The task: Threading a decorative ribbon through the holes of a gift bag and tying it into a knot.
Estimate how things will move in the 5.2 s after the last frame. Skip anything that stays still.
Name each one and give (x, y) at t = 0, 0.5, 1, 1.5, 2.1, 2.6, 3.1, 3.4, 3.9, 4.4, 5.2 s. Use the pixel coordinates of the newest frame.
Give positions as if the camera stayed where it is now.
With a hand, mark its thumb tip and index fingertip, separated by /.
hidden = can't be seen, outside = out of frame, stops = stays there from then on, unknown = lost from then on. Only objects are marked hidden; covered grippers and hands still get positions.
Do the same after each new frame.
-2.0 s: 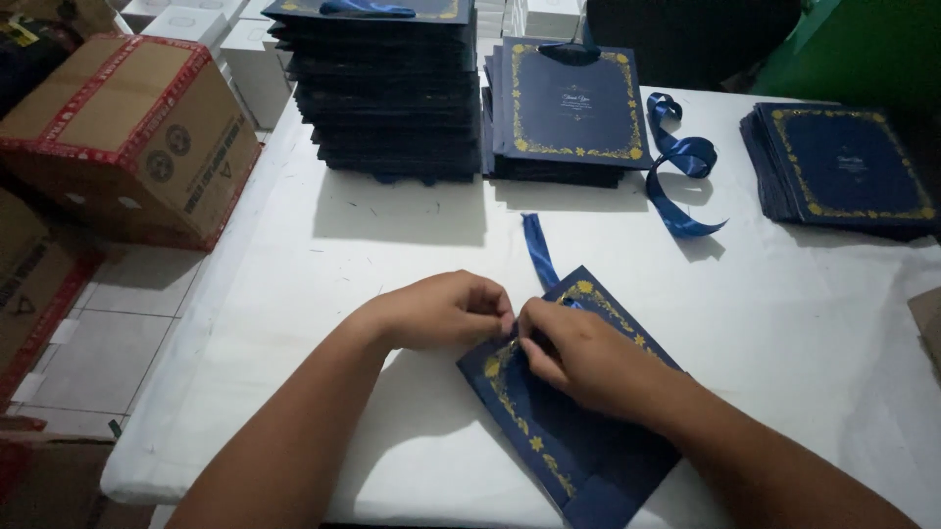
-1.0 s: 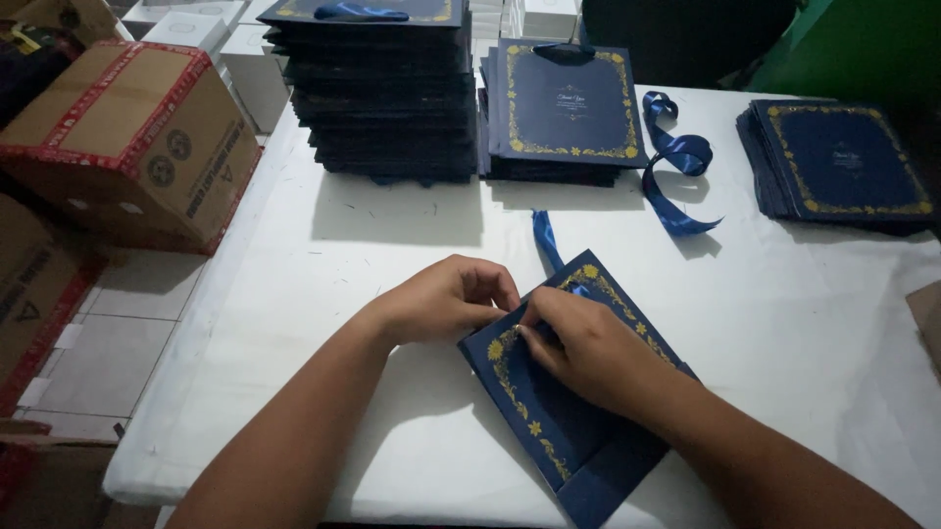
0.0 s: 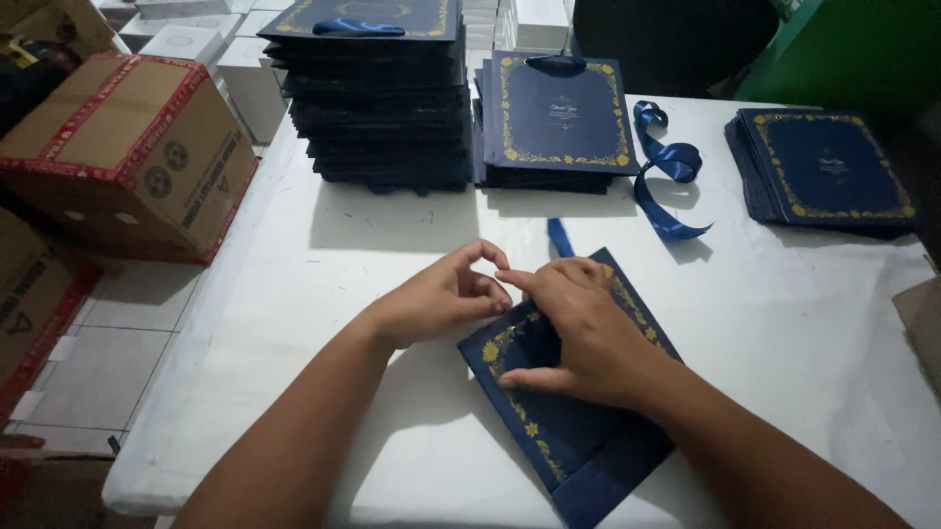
navy gift bag with gold floral border: (579, 385) (451, 418) (453, 417) (529, 421) (528, 425) (526, 436) (533, 431) (545, 434) (542, 430) (538, 427) (537, 423)
blue satin ribbon: (565, 253) (545, 361) (542, 360) (547, 305) (538, 320) (526, 322) (522, 319) (521, 325) (523, 309) (518, 304) (516, 291)
left hand: (504, 312)/(517, 277) (464, 269)/(467, 232) (491, 295)/(477, 295) (489, 297)/(454, 313) (485, 284)/(479, 288) (494, 261)/(454, 294) (483, 306)/(467, 322) (476, 282)/(466, 287) (486, 272)/(448, 291) (486, 283)/(474, 292) (496, 246)/(495, 226)
right hand: (505, 379)/(502, 280) (580, 261)/(582, 239) (585, 371)/(574, 366) (581, 265)/(590, 271) (550, 306)/(579, 307) (551, 306)/(565, 304) (538, 307)/(549, 302) (536, 286)/(550, 283) (571, 249)/(578, 278) (542, 293)/(545, 288) (532, 258)/(528, 252)

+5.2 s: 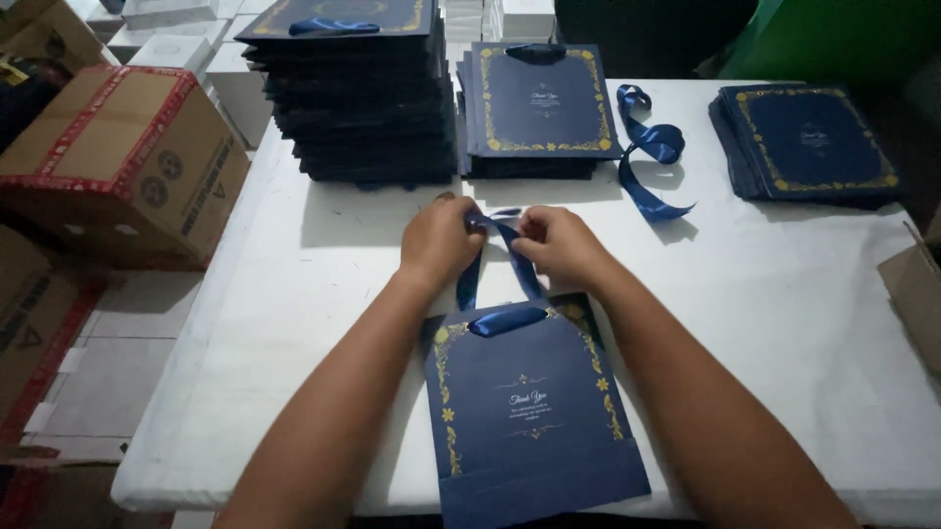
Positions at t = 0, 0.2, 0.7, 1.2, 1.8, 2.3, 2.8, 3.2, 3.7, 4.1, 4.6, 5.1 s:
navy gift bag with gold floral border: (529, 406) (527, 403) (530, 401) (532, 401) (530, 402) (530, 401) (531, 399) (516, 392) (515, 388) (499, 346) (521, 314) (517, 317)
blue satin ribbon: (503, 279) (499, 265) (504, 255) (510, 256) (507, 258) (508, 260) (509, 261) (492, 258) (486, 253) (492, 214) (492, 215) (500, 218)
left hand: (482, 236)/(479, 217) (462, 205)/(463, 196) (497, 206)/(496, 194) (511, 201)/(518, 204) (501, 203)/(508, 208) (504, 223)/(518, 199) (512, 228)/(519, 220) (496, 191)/(507, 190) (473, 174)/(482, 170) (451, 153)/(466, 152) (478, 172)/(488, 170) (492, 209)/(479, 160)
right hand: (516, 246)/(513, 241) (517, 232)/(505, 211) (518, 204)/(511, 203) (515, 208)/(513, 208) (505, 212)/(494, 208) (509, 222)/(508, 226) (495, 229)/(506, 235) (490, 229)/(493, 223) (478, 241)/(487, 230) (505, 235)/(496, 218) (512, 213)/(519, 223) (504, 218)/(508, 221)

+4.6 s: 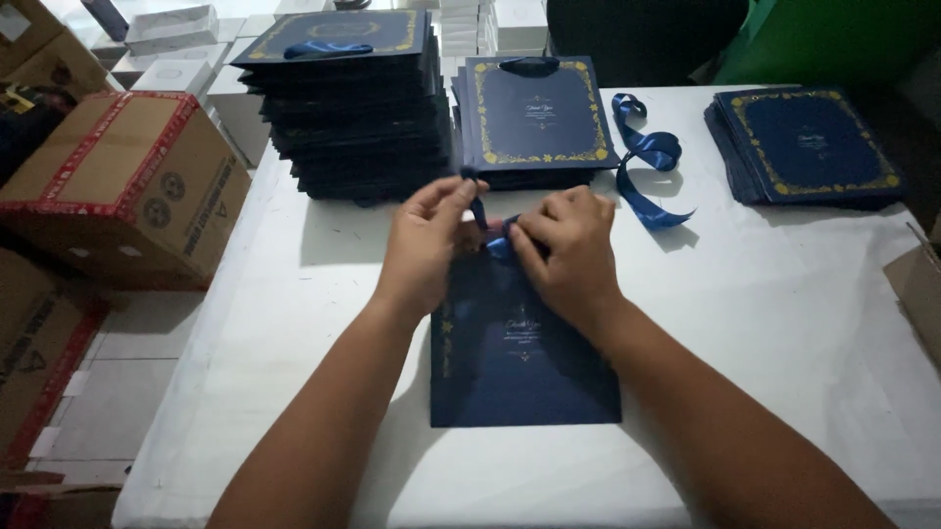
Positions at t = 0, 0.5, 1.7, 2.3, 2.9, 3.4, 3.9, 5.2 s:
navy gift bag with gold floral border: (522, 326) (517, 329) (499, 349) (501, 346) (510, 352) (518, 347) (516, 348) (513, 356)
blue satin ribbon: (490, 228) (497, 230) (492, 242) (498, 238) (503, 250) (507, 247) (514, 240) (512, 236)
left hand: (474, 186)/(484, 183) (490, 221)/(475, 173) (490, 232)/(472, 135) (491, 230)/(474, 132) (496, 239)/(491, 136) (489, 215)/(441, 153) (516, 219)/(519, 204) (503, 213)/(507, 210)
right hand: (509, 225)/(517, 234) (501, 230)/(505, 233) (499, 239)/(495, 243) (504, 235)/(500, 234) (512, 231)/(508, 180) (523, 220)/(519, 216) (526, 225)/(527, 220) (521, 229)/(521, 210)

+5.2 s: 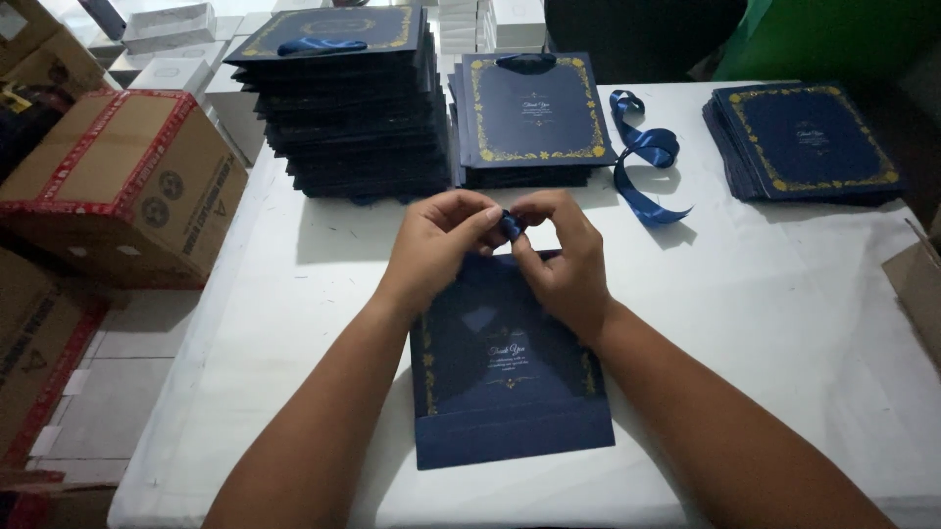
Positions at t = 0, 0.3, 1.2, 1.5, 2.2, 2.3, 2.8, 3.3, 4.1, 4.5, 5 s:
left hand: (498, 212)/(503, 209) (488, 199)/(496, 203) (511, 226)/(523, 238) (512, 226)/(523, 236) (520, 221)/(515, 249) (520, 219)/(514, 250) (513, 239)/(515, 250) (513, 235)/(515, 246) (514, 226)/(513, 243) (518, 227)/(513, 245) (513, 231)/(511, 252)
right hand: (517, 228)/(516, 209) (509, 230)/(505, 233) (517, 214)/(510, 209) (511, 222)/(509, 214) (526, 200)/(515, 200) (526, 200)/(513, 199) (512, 227)/(512, 219) (503, 241)/(508, 207) (515, 217)/(514, 203) (514, 214)/(505, 196) (526, 203)/(519, 202)

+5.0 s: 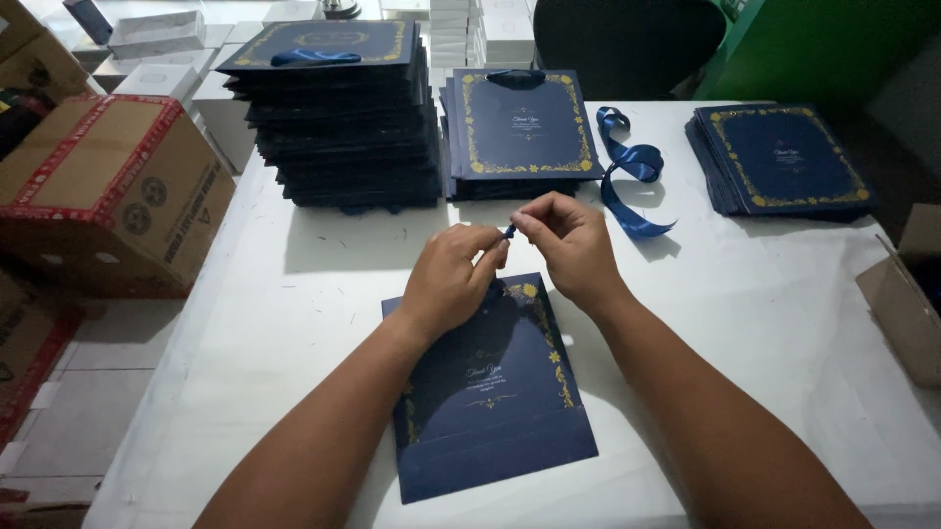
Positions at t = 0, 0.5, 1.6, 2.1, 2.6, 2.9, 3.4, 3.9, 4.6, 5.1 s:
navy gift bag with gold floral border: (488, 382) (486, 382) (487, 383) (485, 382) (487, 384) (508, 367) (576, 441) outside outside (572, 345)
blue satin ribbon: (503, 247) (502, 253) (503, 246) (502, 258) (496, 263) (515, 250) (652, 335) outside outside (517, 248)
left hand: (503, 243)/(501, 264) (507, 242)/(505, 258) (504, 242)/(503, 257) (504, 245)/(508, 254) (504, 237)/(505, 245) (478, 251)/(462, 281) (524, 427)/(505, 428) outside outside/(491, 488) (430, 305)/(431, 295)
right hand: (516, 216)/(510, 215) (503, 239)/(501, 231) (496, 245)/(496, 225) (504, 248)/(507, 238) (504, 240)/(505, 230) (562, 190)/(562, 189) (687, 257)/(736, 218) outside/(583, 521) outside (871, 466)/(747, 326)

